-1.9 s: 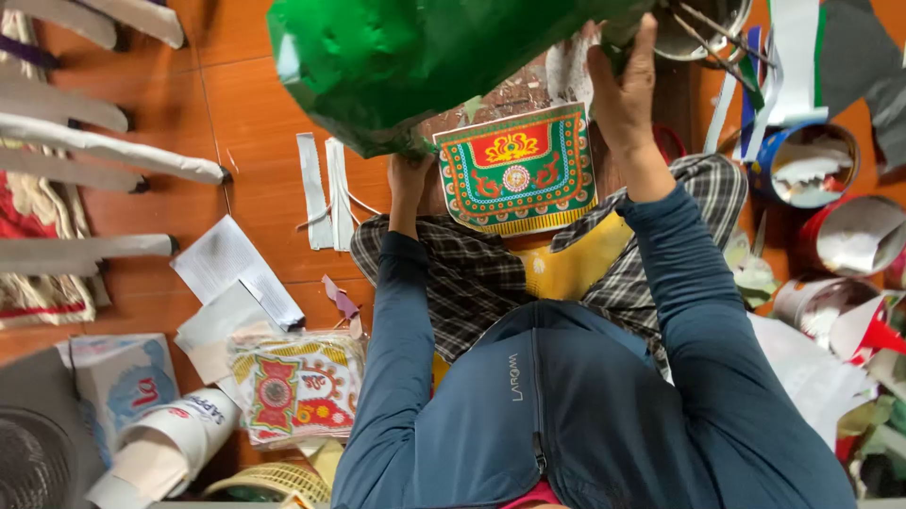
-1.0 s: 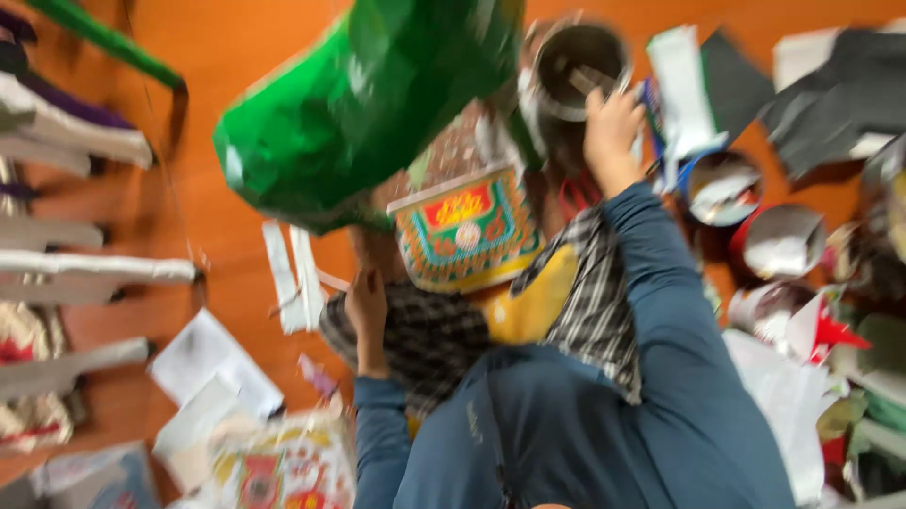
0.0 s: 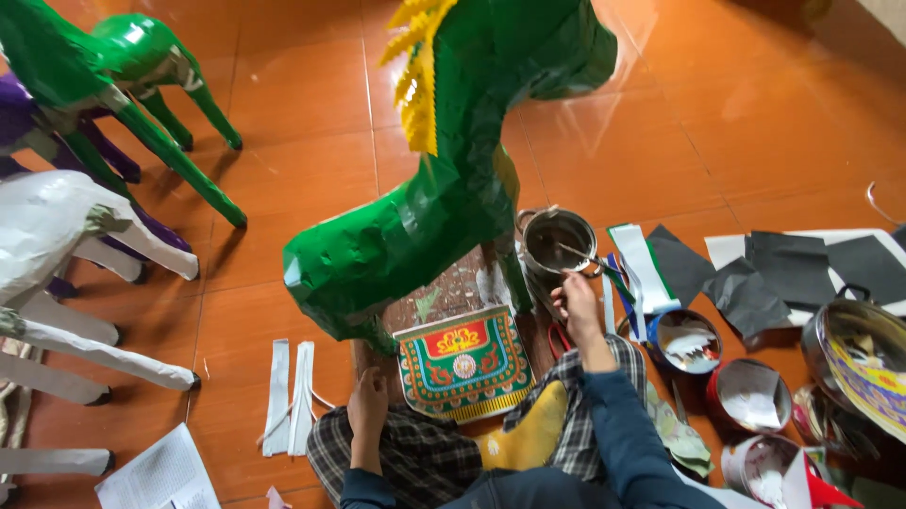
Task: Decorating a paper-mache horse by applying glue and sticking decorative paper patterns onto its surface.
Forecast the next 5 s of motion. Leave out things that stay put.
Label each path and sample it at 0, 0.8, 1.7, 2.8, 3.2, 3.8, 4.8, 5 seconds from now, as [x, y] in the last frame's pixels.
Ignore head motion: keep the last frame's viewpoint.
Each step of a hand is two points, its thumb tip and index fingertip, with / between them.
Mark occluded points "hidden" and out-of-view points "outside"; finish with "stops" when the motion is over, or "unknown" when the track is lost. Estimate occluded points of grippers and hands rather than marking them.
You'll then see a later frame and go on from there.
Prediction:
green paper-mache horse with yellow mane: [411, 233] [426, 234] [421, 222] [403, 258] [414, 247] [482, 219] [468, 216] [454, 222]
thin dark glue brush: [558, 262] [578, 127] [638, 167] [548, 274] [558, 286] [449, 325] [426, 324] [384, 337]
left hand: [383, 377]/[376, 369] [405, 339]/[384, 332] [407, 343]/[367, 324] [376, 398]/[374, 396] [386, 367]/[375, 356] [414, 365]/[388, 350] [412, 358]/[388, 347] [409, 357]/[385, 346]
right hand: [568, 277]/[560, 269] [592, 198]/[584, 190] [630, 220]/[626, 203] [560, 305]/[557, 296] [575, 305]/[570, 304] [467, 363]/[467, 348] [438, 354]/[435, 350] [423, 358]/[410, 352]

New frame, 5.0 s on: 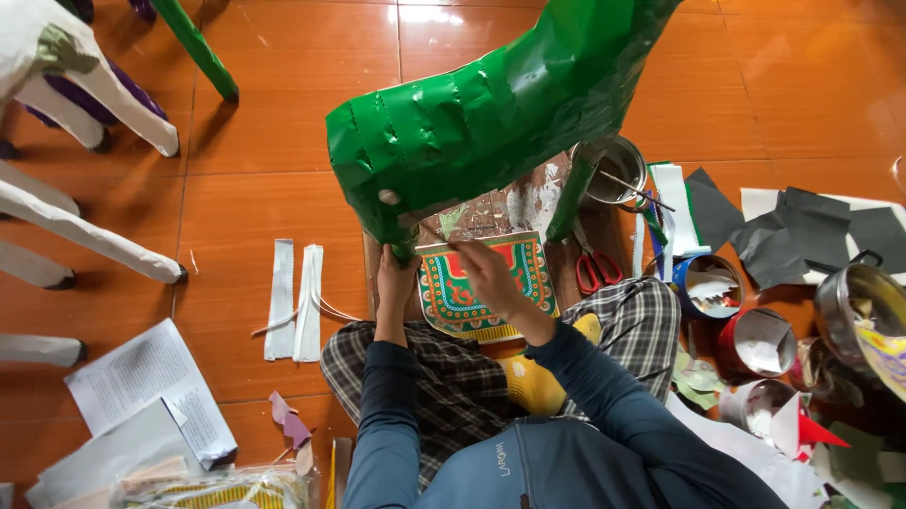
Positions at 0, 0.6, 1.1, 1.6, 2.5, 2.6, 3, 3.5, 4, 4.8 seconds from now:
green paper-mache horse with yellow mane: [488, 120] [483, 127] [478, 125] [462, 131] [469, 131] [469, 126] [475, 119] [475, 118] [477, 114] [463, 111]
thin dark glue brush: [419, 223] [593, 181] [606, 159] [614, 184] [594, 202] [585, 202] [603, 153] [611, 150] [395, 235] [493, 186]
right hand: [459, 251]/[445, 244] [585, 210]/[592, 207] [607, 198]/[596, 199] [633, 201]/[634, 197] [604, 231]/[597, 226] [597, 229]/[591, 225] [596, 198]/[600, 192] [610, 190]/[598, 183] [410, 260]/[409, 255] [499, 228]/[497, 216]

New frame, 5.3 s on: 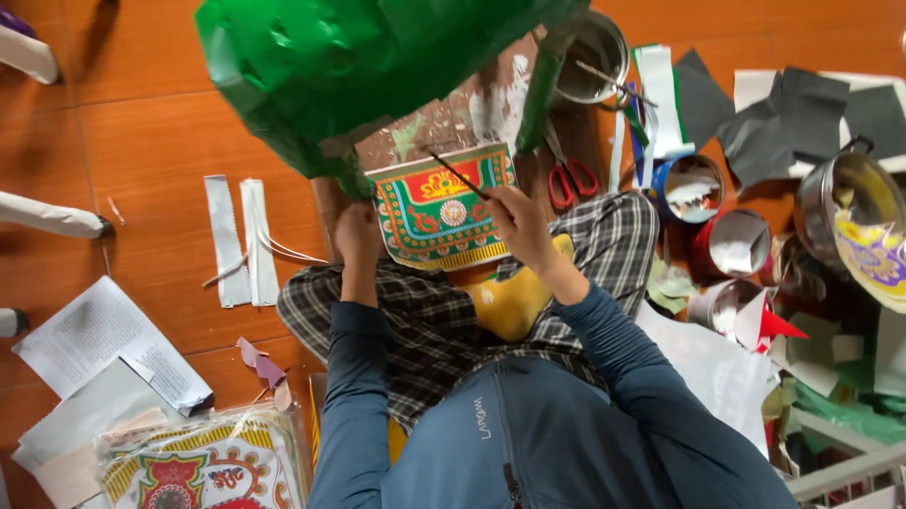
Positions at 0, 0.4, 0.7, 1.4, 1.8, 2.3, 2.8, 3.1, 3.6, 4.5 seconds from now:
green paper-mache horse with yellow mane: [382, 49] [370, 72] stops
thin dark glue brush: [456, 174] [476, 226] [471, 240] [498, 264] [471, 218] [578, 111] [557, 128] [562, 145] [561, 163] [571, 117]
paste-coated glue brush: [614, 83] hidden hidden hidden hidden [590, 108] [560, 129] [568, 145] [572, 164] [591, 88]
left hand: [381, 215]/[371, 216] [429, 280]/[405, 227] [432, 280]/[403, 231] [441, 290]/[403, 237] [438, 291]/[404, 237] [432, 286]/[396, 230] [427, 285]/[396, 225] [430, 281]/[397, 222] [430, 285]/[398, 227] [431, 277]/[397, 218]
right hand: [489, 202]/[480, 195] [510, 239]/[504, 238] [495, 243]/[495, 243] [524, 257]/[524, 254] [492, 232]/[497, 230] [598, 129]/[588, 108] [589, 167]/[577, 144] [579, 187]/[573, 181] [579, 211]/[569, 200] [600, 144]/[592, 126]

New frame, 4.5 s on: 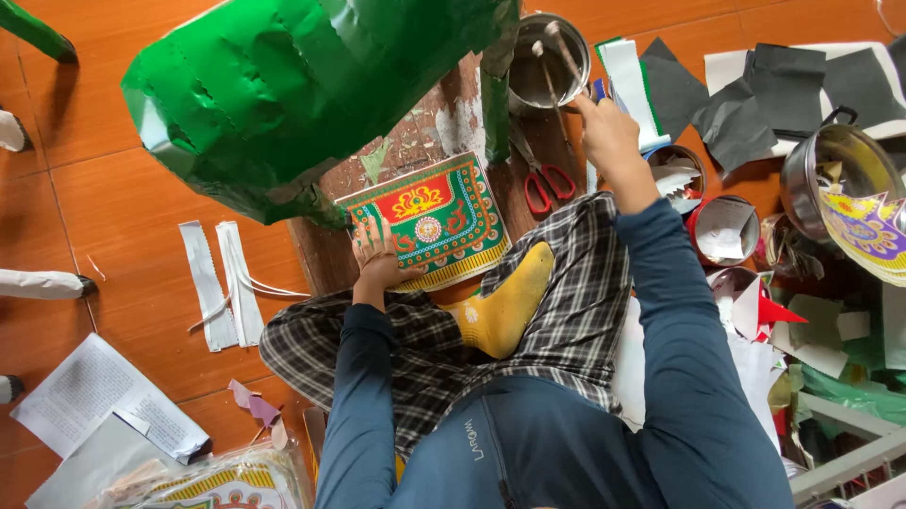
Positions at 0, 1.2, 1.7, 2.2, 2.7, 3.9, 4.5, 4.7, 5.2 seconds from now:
paste-coated glue brush: [571, 64] [574, 139] [434, 221] [442, 229] [486, 275] hidden [586, 185] stops
purple paper scrap: [256, 406] [256, 406] [256, 406] [256, 406] [256, 406] hidden [170, 391] [247, 336] [380, 357]
left hand: [424, 271]/[384, 214] [425, 274]/[382, 226] [431, 288]/[389, 238] [433, 288]/[392, 237] [439, 286]/[396, 238] [243, 430]/[215, 439] [167, 379]/[164, 380] [248, 328]/[242, 316] [376, 366]/[376, 361]
right hand: [584, 122]/[574, 103] [571, 177]/[575, 163] [475, 244]/[460, 228] [484, 245]/[472, 237] [519, 279]/[511, 268] [507, 165]/[496, 152] [469, 422]/[418, 398] outside [395, 324]/[393, 322]

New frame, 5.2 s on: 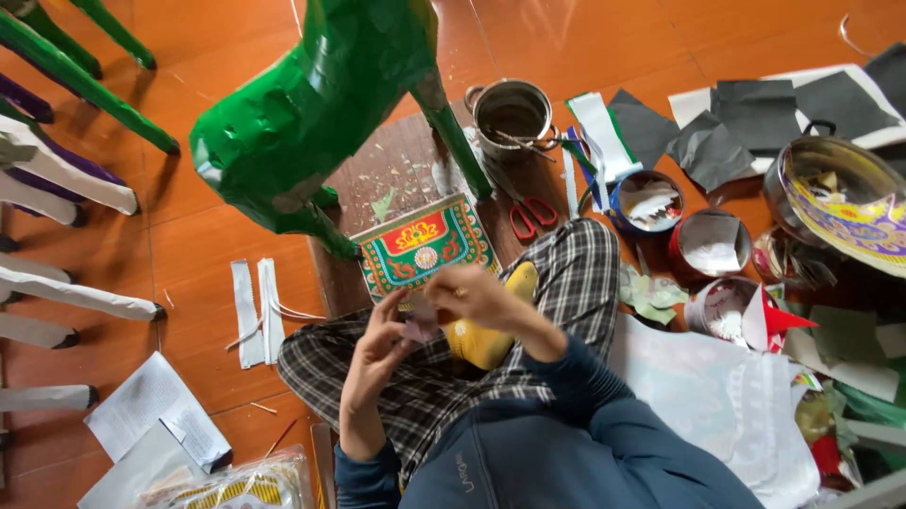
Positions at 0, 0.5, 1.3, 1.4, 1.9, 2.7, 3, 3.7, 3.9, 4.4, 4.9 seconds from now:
purple paper scrap: [419, 322] [401, 316] [404, 303] [404, 305] [404, 320] [445, 352] [446, 320] [462, 305] [465, 312] [468, 320] [471, 324]
left hand: [416, 341]/[417, 336] [412, 328]/[420, 312] [418, 321]/[414, 307] [424, 321]/[410, 303] [401, 310]/[394, 308] [424, 323]/[424, 323] [433, 310]/[430, 304] [469, 307]/[456, 283] [472, 314]/[458, 286] stops
right hand: [431, 294]/[429, 294] [427, 328]/[424, 326] [432, 317]/[426, 311] [428, 314]/[421, 312] [425, 337]/[431, 337] [464, 378]/[457, 372] [458, 353]/[463, 352] [468, 334]/[470, 337] [476, 337]/[482, 329] [469, 397]/[458, 345] [471, 391]/[471, 357]

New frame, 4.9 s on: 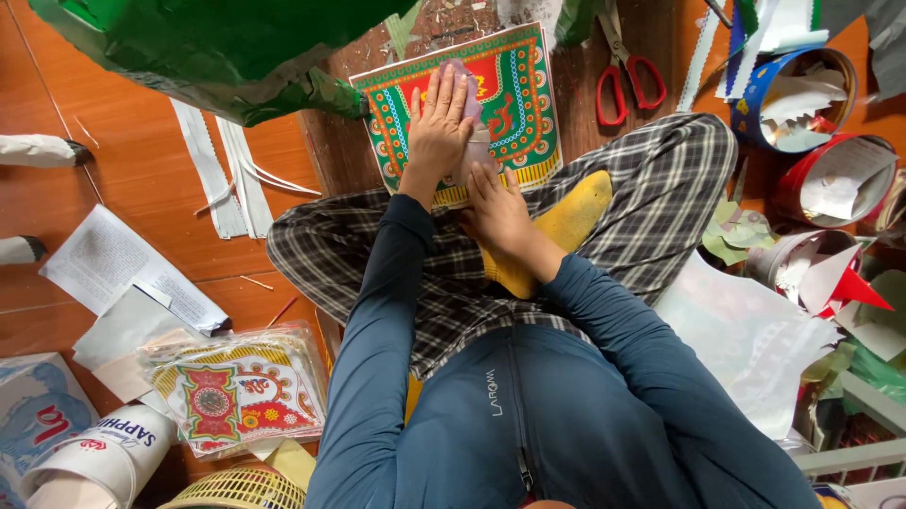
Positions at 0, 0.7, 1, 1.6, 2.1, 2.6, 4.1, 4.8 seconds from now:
purple paper scrap: [474, 130] [442, 69] [434, 60] [452, 34] [460, 33] [463, 31] [446, 151] outside
green and red patterned paper saddle: [462, 116] [462, 116] [462, 116] [475, 124] [478, 99] [485, 126] [396, 423] [27, 226]
left hand: [477, 114]/[464, 74] [478, 155]/[476, 114] [477, 164]/[476, 121] [394, 83]/[345, 48] [385, 72]/[353, 34] [375, 56]/[389, 60] [358, 110]/[363, 75] outside
right hand: [462, 212]/[469, 173] [423, 67]/[423, 13] [424, 67]/[426, 11] [421, 101]/[432, 109] [421, 99]/[428, 95] [435, 82]/[441, 82] [482, 77]/[452, 54] outside

